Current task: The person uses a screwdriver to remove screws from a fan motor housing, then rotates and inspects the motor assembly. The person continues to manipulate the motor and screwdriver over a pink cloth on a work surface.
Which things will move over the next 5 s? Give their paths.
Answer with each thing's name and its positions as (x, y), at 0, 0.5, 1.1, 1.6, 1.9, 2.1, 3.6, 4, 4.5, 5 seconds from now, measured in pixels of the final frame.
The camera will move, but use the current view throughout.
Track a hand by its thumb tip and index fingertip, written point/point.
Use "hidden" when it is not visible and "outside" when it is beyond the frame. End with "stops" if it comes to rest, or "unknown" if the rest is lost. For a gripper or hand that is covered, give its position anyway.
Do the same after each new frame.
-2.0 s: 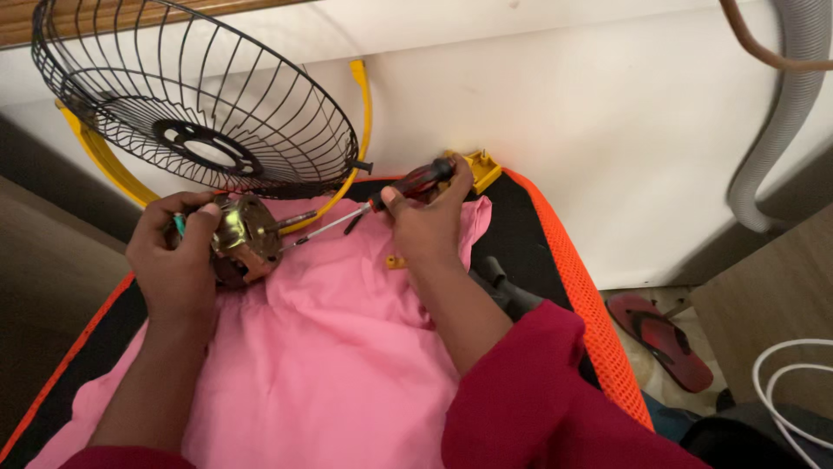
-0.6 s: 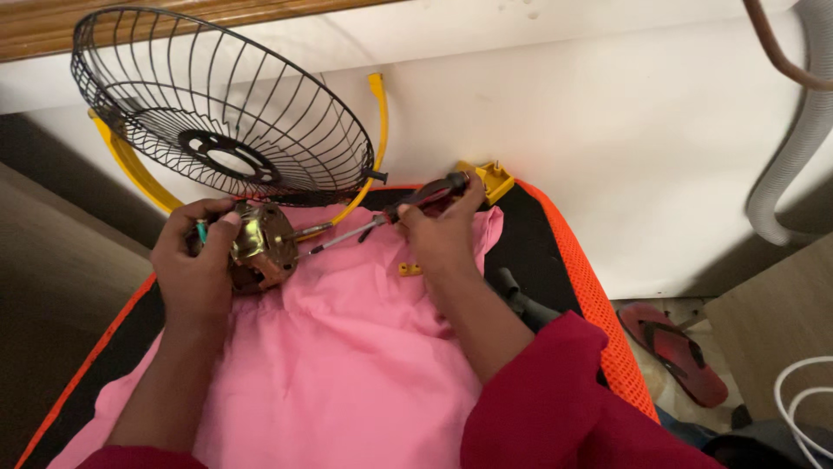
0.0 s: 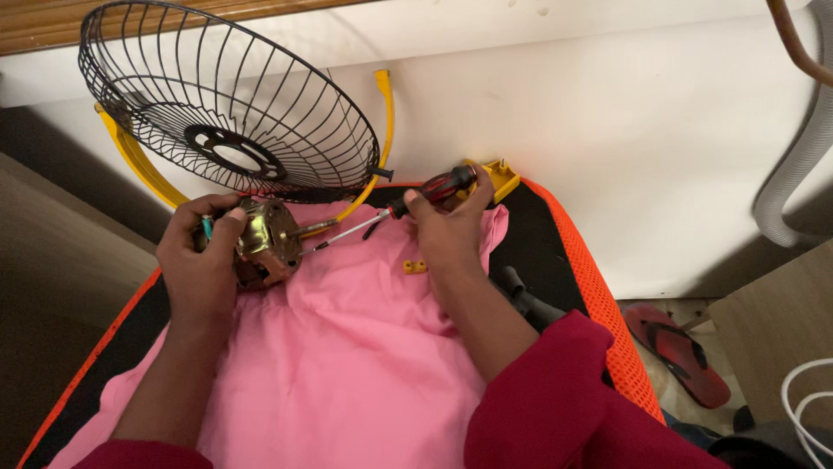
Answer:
right hand: (413, 200)/(465, 171) (409, 195)/(463, 160) (409, 203)/(462, 164) (409, 204)/(462, 172) (407, 207)/(465, 168) (406, 202)/(468, 165) (409, 203)/(469, 174) (414, 204)/(474, 175) (417, 201)/(477, 163) (417, 197)/(477, 155)

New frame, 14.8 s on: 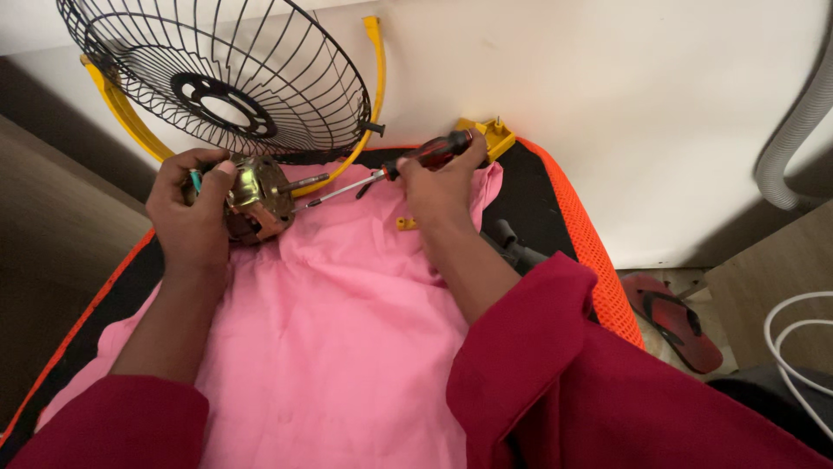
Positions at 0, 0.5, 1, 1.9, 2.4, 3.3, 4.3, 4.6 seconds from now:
left hand: (226, 169)/(219, 160) (226, 168)/(219, 157) (224, 168)/(218, 157) (226, 169)/(219, 158) (224, 168)/(218, 157) (224, 166)/(217, 157) (223, 162)/(223, 157) (220, 159)/(210, 145)

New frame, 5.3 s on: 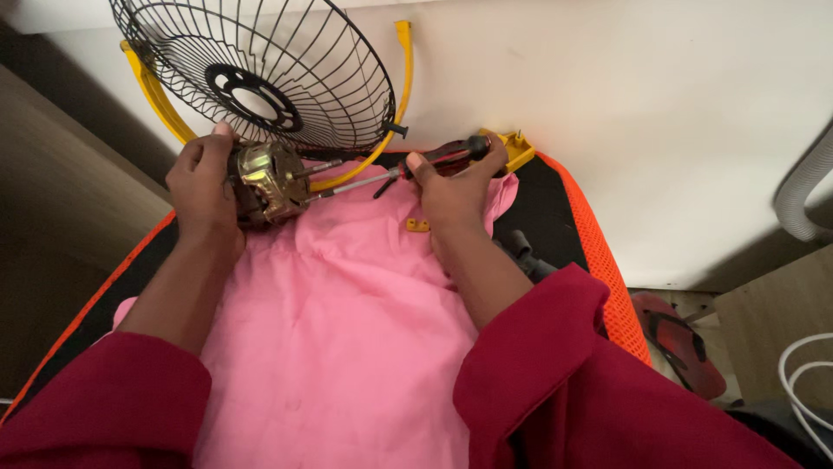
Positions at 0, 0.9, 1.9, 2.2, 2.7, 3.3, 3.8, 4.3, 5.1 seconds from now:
left hand: (221, 126)/(233, 139) (222, 139)/(228, 139) (249, 149)/(240, 145) stops
right hand: (413, 161)/(478, 128) (422, 143)/(493, 123) (455, 143)/(490, 128) (457, 143)/(490, 131) (464, 143)/(490, 125) (454, 137)/(474, 136) (455, 144)/(483, 126) (453, 148)/(482, 129) (477, 142)/(479, 144)

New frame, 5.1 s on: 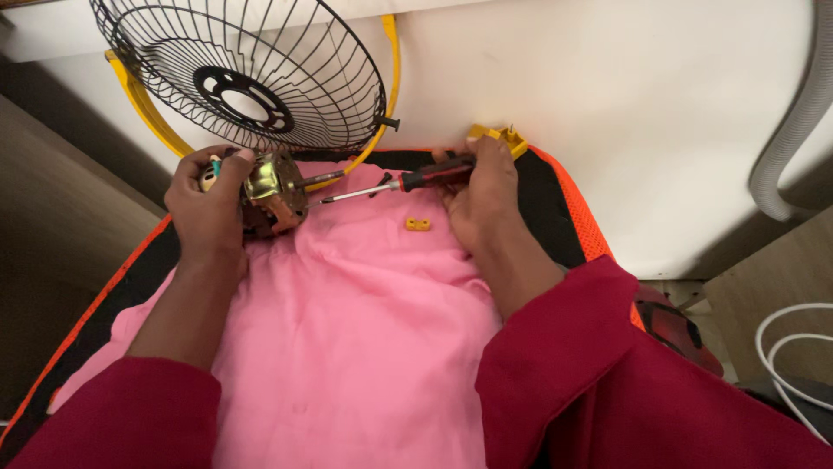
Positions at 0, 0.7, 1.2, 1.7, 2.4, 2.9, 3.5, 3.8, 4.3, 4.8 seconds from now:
brass-colored fan motor: (267, 194) (268, 193) (267, 195) (267, 193) (263, 188) (246, 192) stops
red and black screwdriver: (409, 182) (409, 172) (408, 176) (405, 176) (418, 217) (420, 181) stops
left hand: (244, 155)/(234, 151) (244, 159)/(232, 153) (243, 156)/(232, 150) (242, 156)/(231, 150) (242, 147)/(212, 140) (328, 147)/(330, 114) (322, 150)/(344, 136) (328, 149)/(360, 131) (341, 154)/(357, 147) (344, 151)/(366, 142)
right hand: (472, 142)/(474, 144) (446, 157)/(479, 127) (474, 137)/(478, 137) (476, 139)/(475, 126) (437, 177)/(442, 184) (357, 216)/(348, 132) (359, 218)/(342, 141) (364, 226)/(352, 148) (364, 224)/(353, 165) (364, 231)/(354, 171)

